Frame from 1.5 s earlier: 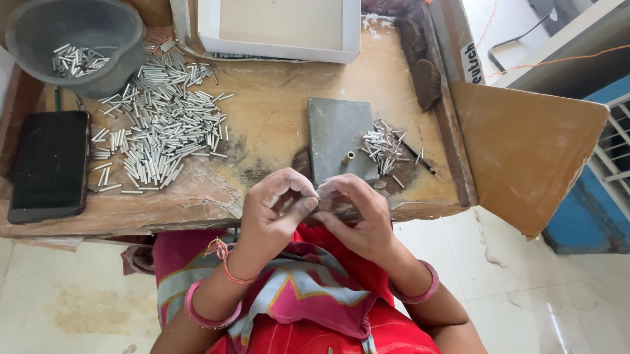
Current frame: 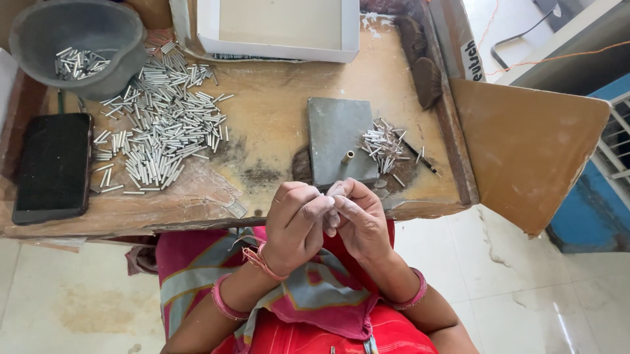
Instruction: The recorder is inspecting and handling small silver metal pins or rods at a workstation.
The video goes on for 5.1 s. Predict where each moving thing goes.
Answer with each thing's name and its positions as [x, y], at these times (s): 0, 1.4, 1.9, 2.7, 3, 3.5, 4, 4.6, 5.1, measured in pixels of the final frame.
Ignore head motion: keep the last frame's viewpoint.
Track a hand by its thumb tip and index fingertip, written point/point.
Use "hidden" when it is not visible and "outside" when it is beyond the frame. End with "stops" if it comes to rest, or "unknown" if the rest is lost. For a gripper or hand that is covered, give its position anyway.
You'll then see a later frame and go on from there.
small silver pin: hidden [334, 204] [337, 209] [338, 214] [340, 217] [335, 205] hidden hidden hidden
left hand: [322, 204]/[327, 196] [326, 210]/[317, 207] [328, 211]/[322, 208] [330, 214]/[321, 214] [331, 214]/[326, 218] [332, 207]/[323, 210] [340, 201]/[301, 139] [263, 138]/[293, 133] [293, 189]/[297, 171]
right hand: [343, 196]/[340, 197] [349, 211]/[343, 205] [348, 215]/[344, 199] [345, 216]/[349, 210] [347, 217]/[350, 210] [337, 212]/[340, 206] [379, 151]/[386, 141] [308, 185]/[304, 176] [308, 186]/[309, 179]

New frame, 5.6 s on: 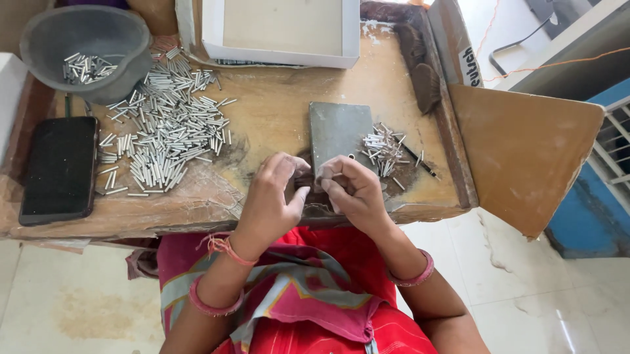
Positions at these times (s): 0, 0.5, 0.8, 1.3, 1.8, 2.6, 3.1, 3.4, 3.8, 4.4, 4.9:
small silver pin: hidden hidden hidden hidden hidden [325, 194] [325, 202] [325, 207] [333, 212] [336, 207] [339, 219]
left hand: [303, 189]/[301, 174] [317, 196]/[314, 192] [312, 202]/[313, 199] [271, 184]/[269, 184] [274, 183]/[274, 181] [316, 197]/[319, 191] [316, 208]/[320, 200] [320, 220]/[328, 213] [327, 217]/[319, 214] [328, 217]/[321, 215] [331, 221]/[326, 220]
right hand: [328, 182]/[328, 178] [325, 211]/[328, 193] [331, 206]/[331, 199] [307, 199]/[306, 182] [315, 203]/[317, 197] [334, 195]/[329, 193] [340, 204]/[332, 197] [344, 221]/[337, 211] [348, 215]/[347, 214] [344, 212]/[338, 206] [346, 221]/[345, 204]

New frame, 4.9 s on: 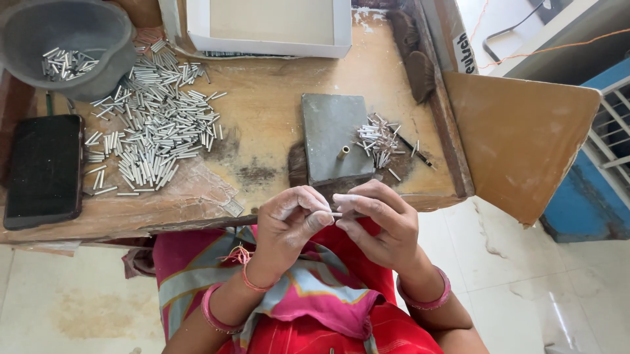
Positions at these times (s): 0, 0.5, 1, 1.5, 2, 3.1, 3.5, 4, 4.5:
left hand: [328, 217]/[323, 216] [335, 215]/[326, 212] [338, 218]/[331, 222] [342, 223]/[334, 224] [332, 209]/[325, 214] [279, 146]/[293, 133] [293, 189]/[295, 170] [295, 184]/[293, 174] [305, 152]/[302, 141]
right hand: [343, 217]/[342, 199] [345, 214]/[351, 206] [350, 221]/[355, 217] [353, 224]/[360, 218] [341, 219]/[343, 207] [304, 188]/[300, 174] [306, 186]/[306, 179] [319, 185]/[321, 170] [315, 225]/[315, 206]

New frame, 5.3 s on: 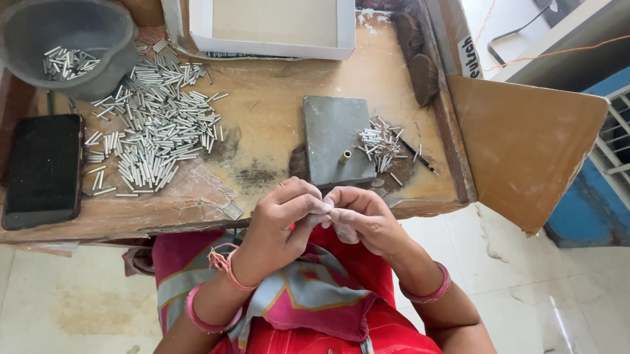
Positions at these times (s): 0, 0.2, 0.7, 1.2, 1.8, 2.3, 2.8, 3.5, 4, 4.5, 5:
small silver pin: hidden hidden hidden hidden [236, 157] [236, 157] [236, 157] [294, 179] [334, 194] [332, 200] [331, 206]
left hand: [320, 216]/[325, 208] [322, 205]/[319, 202] [261, 171]/[271, 156] [230, 156]/[237, 151] [247, 166]/[234, 164] [193, 188]/[193, 194] unknown
right hand: [334, 212]/[329, 212] [331, 218]/[332, 200] [333, 206]/[335, 201] [335, 206]/[339, 201] [336, 205]/[337, 202] [335, 205]/[338, 202] [336, 207]/[340, 203] [337, 208]/[340, 204] [342, 193]/[337, 196] [341, 204]/[335, 201] [348, 213]/[347, 209]

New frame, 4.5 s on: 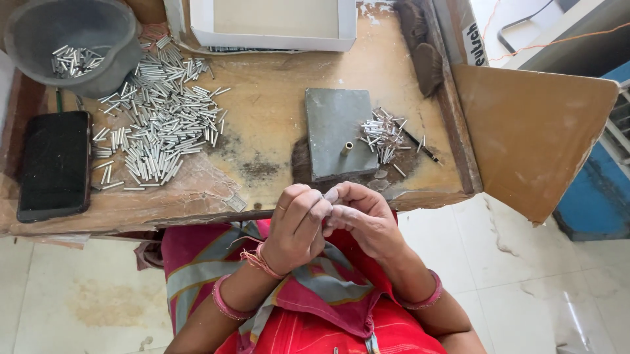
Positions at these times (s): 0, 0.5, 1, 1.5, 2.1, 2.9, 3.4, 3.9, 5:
small silver pin: [334, 198] [332, 204] [336, 208] [337, 208] [340, 214] [342, 216] [341, 197] hidden hidden
left hand: [320, 214]/[327, 201] [326, 211]/[322, 209] [331, 214]/[324, 211] [331, 213]/[324, 210] [334, 214]/[327, 214] [342, 221]/[334, 221] [339, 198]/[331, 201] [305, 164]/[306, 155] [294, 170]/[294, 164]
right hand: [343, 202]/[337, 199] [350, 211]/[349, 208] [350, 212]/[349, 208] [346, 212]/[342, 197] [349, 215]/[346, 207] [349, 222]/[352, 215] [347, 201]/[349, 193] [363, 165]/[366, 160] [306, 170]/[304, 163]

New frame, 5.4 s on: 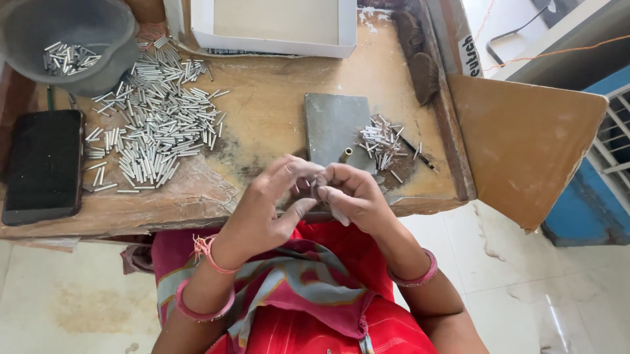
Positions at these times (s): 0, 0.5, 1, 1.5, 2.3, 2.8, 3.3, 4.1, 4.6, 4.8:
left hand: [307, 196]/[312, 171] [321, 195]/[317, 198] [230, 133]/[228, 123] [243, 150]/[243, 143] [327, 194]/[331, 186] [329, 202]/[327, 199] [333, 206]/[325, 202] [333, 205]/[328, 204] [333, 205]/[327, 202] [336, 209]/[329, 207]
right hand: [326, 187]/[323, 186] [329, 203]/[335, 190] [323, 201]/[326, 196] [324, 199]/[329, 193] [346, 186]/[341, 186] [353, 203]/[350, 199] [355, 205]/[352, 201] [353, 205]/[349, 192] [350, 205]/[352, 196] [352, 207]/[357, 200]

